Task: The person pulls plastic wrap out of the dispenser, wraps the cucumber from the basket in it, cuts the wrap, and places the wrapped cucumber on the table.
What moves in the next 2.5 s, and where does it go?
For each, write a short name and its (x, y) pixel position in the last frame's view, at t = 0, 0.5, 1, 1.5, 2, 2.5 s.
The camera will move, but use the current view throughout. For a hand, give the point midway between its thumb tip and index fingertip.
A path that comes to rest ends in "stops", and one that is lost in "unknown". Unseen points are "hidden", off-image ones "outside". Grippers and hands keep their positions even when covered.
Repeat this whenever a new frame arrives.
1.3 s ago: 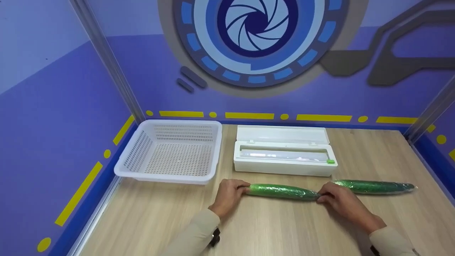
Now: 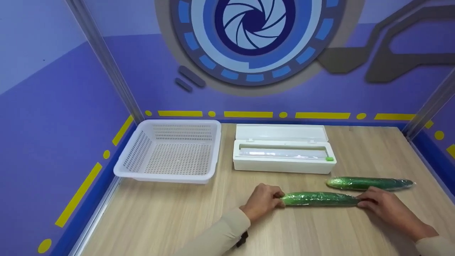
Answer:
plastic-wrapped green cucumber: (320, 199) (336, 200) (348, 201) (357, 200) (370, 202) (372, 201)
left hand: (288, 203) (305, 205) (315, 205) (323, 205) (334, 203) (335, 201)
right hand: (358, 205) (375, 203) (387, 203) (398, 202) (413, 203) (419, 202)

